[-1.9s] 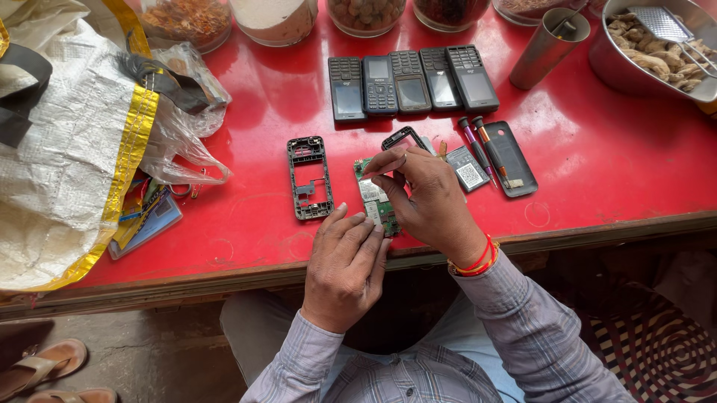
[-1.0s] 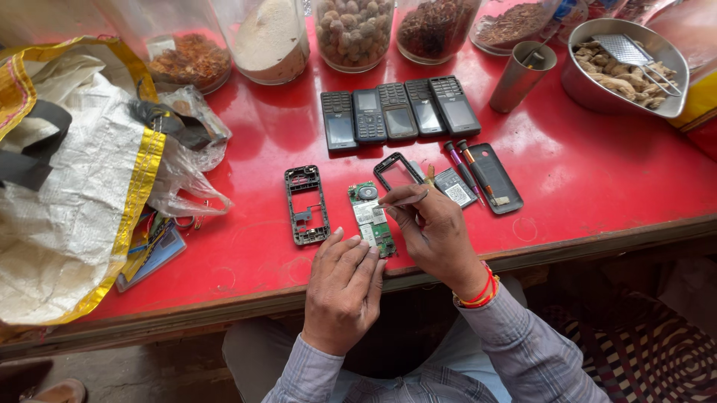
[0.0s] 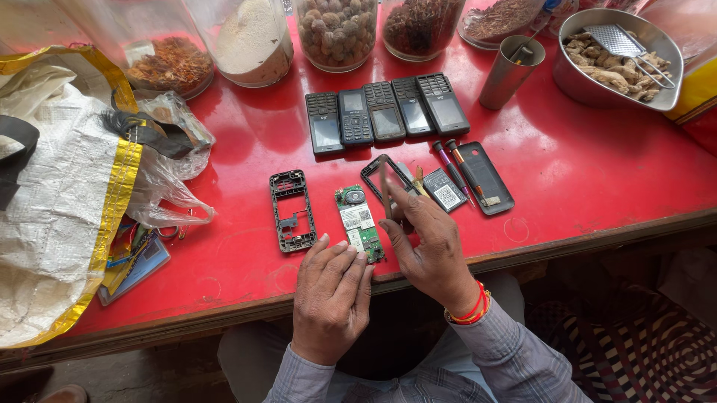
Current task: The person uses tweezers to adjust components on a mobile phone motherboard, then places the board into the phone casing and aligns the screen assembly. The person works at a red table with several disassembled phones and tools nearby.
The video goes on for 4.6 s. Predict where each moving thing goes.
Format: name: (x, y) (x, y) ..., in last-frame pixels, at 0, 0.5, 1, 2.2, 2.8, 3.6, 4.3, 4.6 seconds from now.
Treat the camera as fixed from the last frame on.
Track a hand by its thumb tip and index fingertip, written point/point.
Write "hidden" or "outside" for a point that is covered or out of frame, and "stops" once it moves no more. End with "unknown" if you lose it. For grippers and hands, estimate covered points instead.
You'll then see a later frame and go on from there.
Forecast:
metal tweezers: (385, 190) (381, 269) (361, 303) (370, 247) (400, 261) (433, 259) (451, 280) (463, 289)
left hand: (370, 269)/(364, 253) (385, 303)/(379, 288) (365, 339)/(360, 324) (345, 353)/(340, 337) (371, 353)/(366, 338) (404, 356)/(400, 340) (424, 379)/(420, 363) (435, 388)/(431, 372)
right hand: (384, 222)/(387, 179) (406, 255)/(400, 242) (398, 314)/(395, 307) (347, 254)/(351, 248) (375, 273)/(379, 262) (415, 264)/(415, 251) (433, 282)/(432, 272) (442, 294)/(442, 280)

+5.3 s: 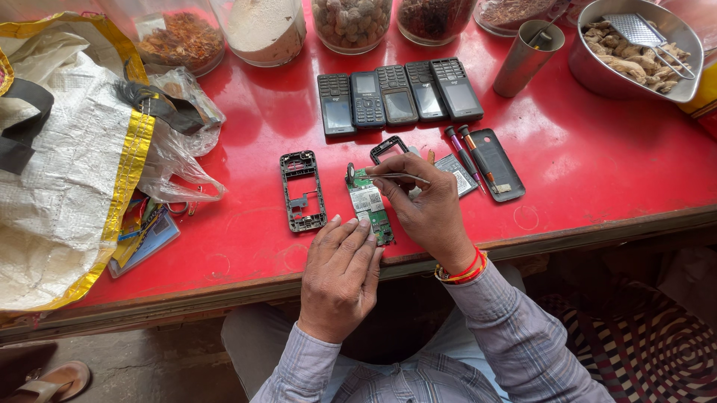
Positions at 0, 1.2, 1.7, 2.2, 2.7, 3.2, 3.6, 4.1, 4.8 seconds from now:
metal tweezers: (395, 176) (410, 223) (408, 219) (415, 227) (435, 240) (528, 264) (529, 276) (527, 290) (518, 287)
left hand: (378, 249)/(374, 234) (392, 295)/(388, 279) (392, 292)/(386, 276) (400, 300)/(394, 285) (418, 313)/(413, 298) (431, 327)/(429, 309) (440, 334)/(437, 316) (443, 347)/(438, 329) (429, 313)/(421, 278)
right hand: (376, 179)/(374, 169) (391, 223)/(388, 212) (388, 222)/(386, 211) (396, 228)/(395, 218) (417, 239)/(416, 231) (509, 260)/(511, 251) (509, 272)/(511, 264) (508, 288)/(509, 279) (499, 285)/(499, 275)

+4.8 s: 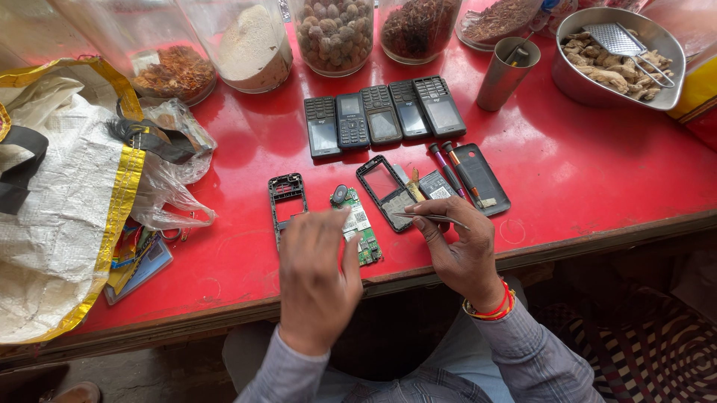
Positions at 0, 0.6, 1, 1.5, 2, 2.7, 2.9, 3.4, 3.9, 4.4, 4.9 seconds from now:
metal tweezers: (431, 217) (416, 212) (409, 212) (401, 212) (399, 211) (402, 201) (401, 199) (399, 195) (355, 180) (347, 187) (351, 185)
green phone motherboard: (357, 227) (348, 221) (343, 221) (339, 224) (332, 222) (338, 216) (338, 214) (339, 211) (339, 211) (338, 209) (334, 208)
left hand: (355, 241)/(345, 209) (338, 206)/(333, 191) (341, 228)/(314, 186) (337, 233)/(327, 202) (347, 246)/(327, 208) (352, 245)/(323, 193) (352, 243)/(325, 191) (349, 240)/(322, 207) (345, 242)/(323, 210) (340, 237)/(318, 209) (338, 236)/(318, 207)
right hand: (417, 218)/(414, 208) (401, 213)/(400, 203) (394, 213)/(394, 203) (388, 212)/(387, 204) (386, 212)/(384, 203) (388, 204)/(386, 192) (388, 201)/(386, 190) (386, 196)/(384, 187) (347, 180)/(347, 173) (338, 189)/(336, 177) (342, 186)/(339, 177)

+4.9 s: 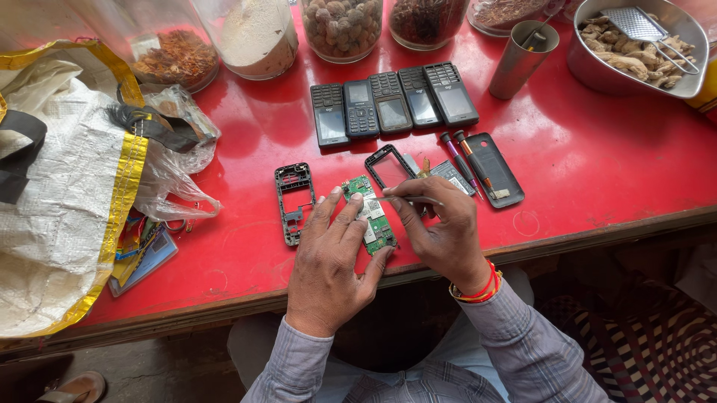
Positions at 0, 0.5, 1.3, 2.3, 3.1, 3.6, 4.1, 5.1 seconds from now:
metal tweezers: (403, 198) (409, 192) (410, 193) (413, 197) (423, 199) (437, 193) (417, 200) (414, 199)
right hand: (392, 199)/(391, 190) (396, 193)/(393, 179) (402, 194)/(395, 180) (405, 200)/(400, 186) (415, 199)/(412, 188) (426, 193)/(426, 185) (406, 202)/(406, 189) (406, 201)/(404, 190)

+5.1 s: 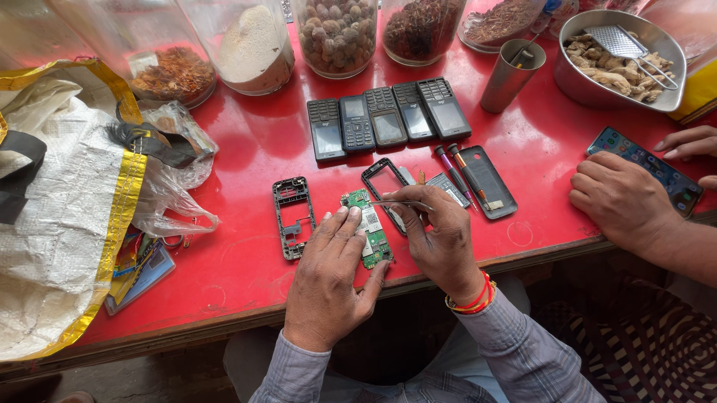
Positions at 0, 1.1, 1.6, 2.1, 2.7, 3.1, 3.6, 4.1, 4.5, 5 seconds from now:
metal tweezers: (402, 203) (407, 187) (405, 185) (407, 184) (409, 186) (406, 184) (404, 184) (421, 193) (423, 197) (428, 198)
green phone motherboard: (366, 228) (370, 227) (370, 225) (371, 224) (373, 223) (372, 221) (370, 220) (383, 230) (387, 233) (391, 234)
left hand: (385, 264)/(363, 230) (387, 264)/(369, 232) (387, 263)/(368, 229) (389, 261)/(369, 228) (390, 261)/(372, 228) (389, 258)/(371, 224) (388, 258)/(370, 225) (400, 267)/(382, 234) (406, 270)/(386, 238) (409, 271)/(390, 241)
right hand: (395, 205)/(393, 193) (399, 186)/(398, 178) (397, 185)/(397, 179) (401, 183)/(401, 176) (403, 185)/(404, 179) (400, 183)/(401, 177) (397, 183)/(398, 177) (413, 192)/(415, 186) (416, 196)/(417, 190) (420, 198)/(421, 192)

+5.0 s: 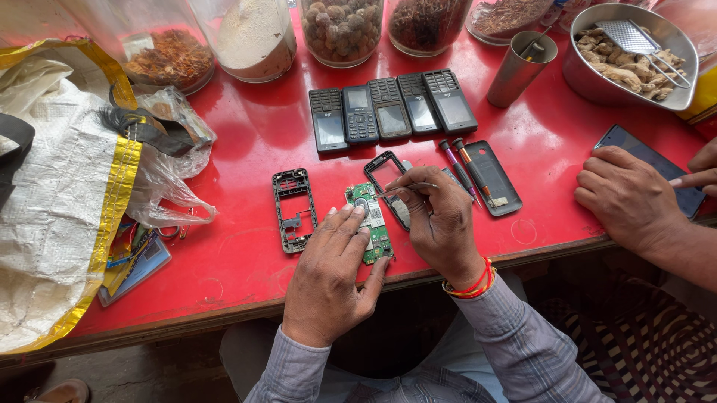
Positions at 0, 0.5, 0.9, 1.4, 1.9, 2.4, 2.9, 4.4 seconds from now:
right hand: (398, 187)/(399, 181) (399, 183)/(402, 181) (401, 182)/(405, 177) (401, 180)/(399, 174) (400, 180)/(397, 173) (397, 183)/(397, 174) (386, 186)/(385, 175) (378, 186)/(372, 173)

